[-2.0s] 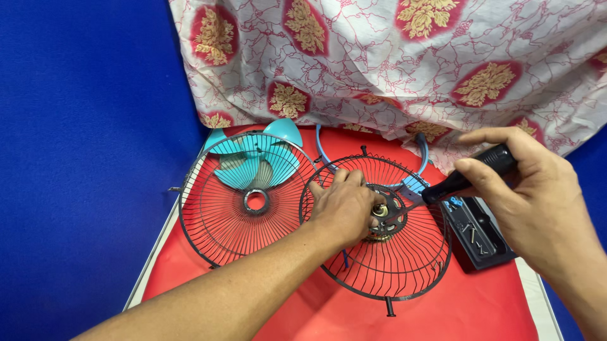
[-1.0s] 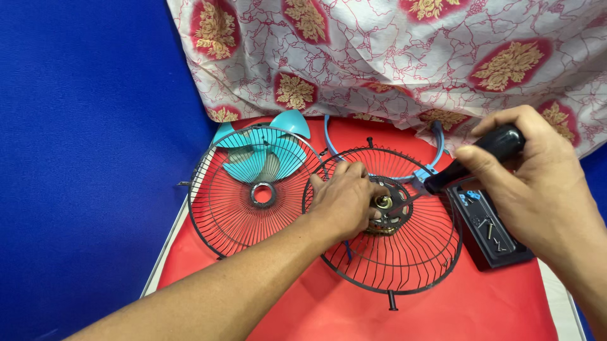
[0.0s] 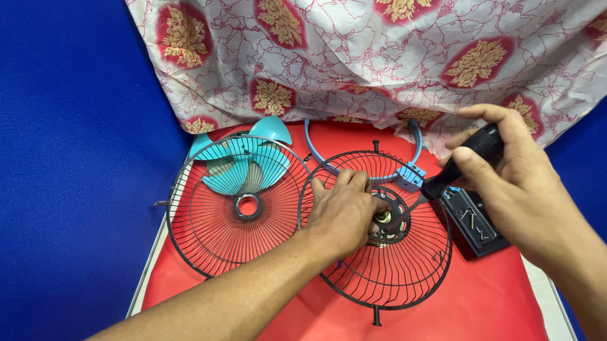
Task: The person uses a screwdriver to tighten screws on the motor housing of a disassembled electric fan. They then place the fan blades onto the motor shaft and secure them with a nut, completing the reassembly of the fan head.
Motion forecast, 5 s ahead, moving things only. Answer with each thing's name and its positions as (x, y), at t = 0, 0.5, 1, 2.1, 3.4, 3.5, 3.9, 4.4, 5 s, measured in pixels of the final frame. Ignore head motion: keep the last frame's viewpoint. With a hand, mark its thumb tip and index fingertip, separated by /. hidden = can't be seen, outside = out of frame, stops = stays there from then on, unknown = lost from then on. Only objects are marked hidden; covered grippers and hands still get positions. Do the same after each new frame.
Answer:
black-handled screwdriver: (451, 171) (453, 172) (452, 173) (446, 160) (433, 153) (431, 153) (431, 149) stops
left hand: (369, 230)/(386, 213) (370, 227)/(381, 205) (370, 230)/(380, 209) (363, 227)/(372, 205) (366, 230)/(376, 205) (364, 228)/(376, 205) (365, 228)/(376, 206) (366, 230)/(381, 209) (368, 229)/(381, 209)
right hand: (456, 148)/(459, 110) (458, 164)/(466, 129) (454, 156)/(458, 131) (466, 147)/(472, 124) (456, 149)/(446, 98) (447, 150)/(438, 110) (445, 136)/(442, 91) (442, 129)/(439, 87) (454, 122)/(447, 88)

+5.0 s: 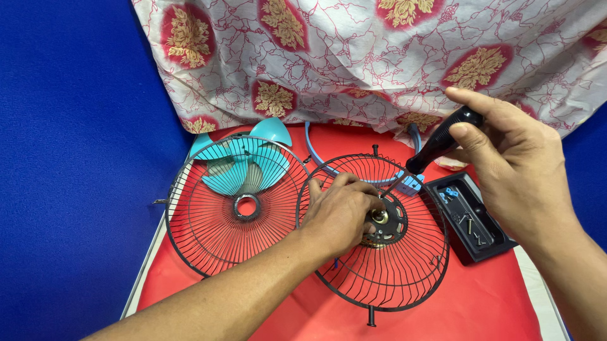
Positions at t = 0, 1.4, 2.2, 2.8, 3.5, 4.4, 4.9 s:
black-handled screwdriver: (434, 149) (436, 149) (435, 151) (433, 153) (435, 153) (442, 163) (448, 159)
right hand: (458, 127)/(451, 92) (459, 134)/(454, 101) (444, 141)/(446, 106) (442, 144)/(447, 98) (438, 148)/(454, 97) (441, 162)/(458, 120) (458, 162)/(460, 117)

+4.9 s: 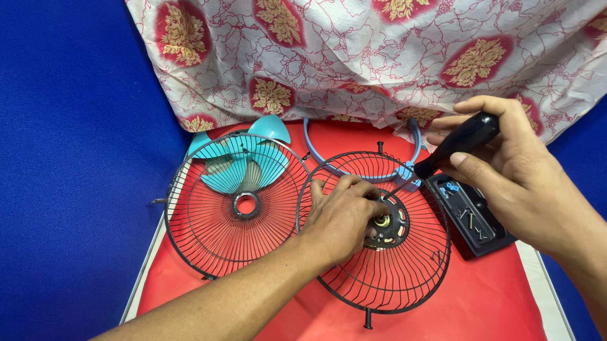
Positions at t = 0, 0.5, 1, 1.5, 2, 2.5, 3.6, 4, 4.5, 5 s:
right hand: (454, 156)/(456, 110) (439, 159)/(452, 104) (442, 158)/(463, 106) (443, 158)/(481, 122) (445, 165)/(479, 126) (443, 162)/(462, 113) (447, 166)/(473, 117) (439, 164)/(486, 128) (445, 177)/(466, 129) (440, 168)/(471, 122)

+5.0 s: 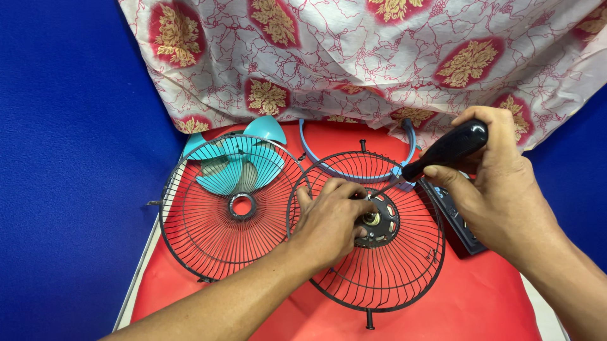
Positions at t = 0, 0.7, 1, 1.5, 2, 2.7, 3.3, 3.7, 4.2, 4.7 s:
black-handled screwdriver: (432, 158) (431, 161) (438, 162) (426, 155) (434, 155) (479, 184) (456, 197) (447, 194) (442, 190) (442, 189)
right hand: (432, 167)/(462, 122) (427, 167)/(469, 134) (432, 169)/(487, 135) (431, 161)/(448, 116) (429, 159)/(471, 123) (473, 183)/(523, 142) (458, 201)/(495, 163) (452, 203)/(473, 160) (449, 199)/(465, 143) (450, 191)/(467, 137)

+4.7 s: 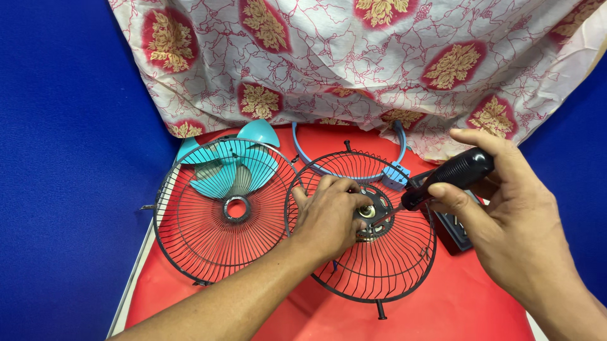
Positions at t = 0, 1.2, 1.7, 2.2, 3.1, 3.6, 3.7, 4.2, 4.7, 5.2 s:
black-handled screwdriver: (434, 186) (430, 178) (438, 183) (439, 183) (466, 153) (426, 150) (422, 152) stops
right hand: (442, 187)/(456, 135) (457, 157)/(450, 114) (457, 165)/(451, 137) (452, 164)/(454, 137) (484, 143)/(505, 111) (436, 143)/(450, 114) (432, 143)/(445, 114) stops

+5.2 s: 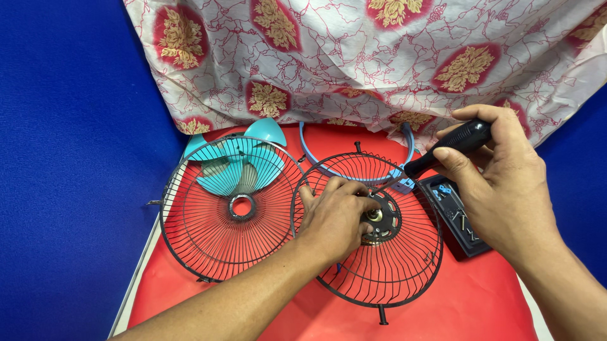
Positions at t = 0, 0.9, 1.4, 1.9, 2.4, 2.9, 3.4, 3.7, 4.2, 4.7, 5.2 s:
black-handled screwdriver: (432, 156) (420, 150) (420, 148) (416, 149) (423, 151) stops
right hand: (443, 151)/(457, 119) (435, 147)/(439, 90) (429, 148)/(426, 109) (427, 148)/(420, 109) (431, 150)/(438, 116) (417, 152)/(429, 110) (433, 162)/(437, 133) (447, 158)/(448, 132) (433, 157)/(429, 129) (428, 156)/(443, 126) (432, 158)/(453, 124)

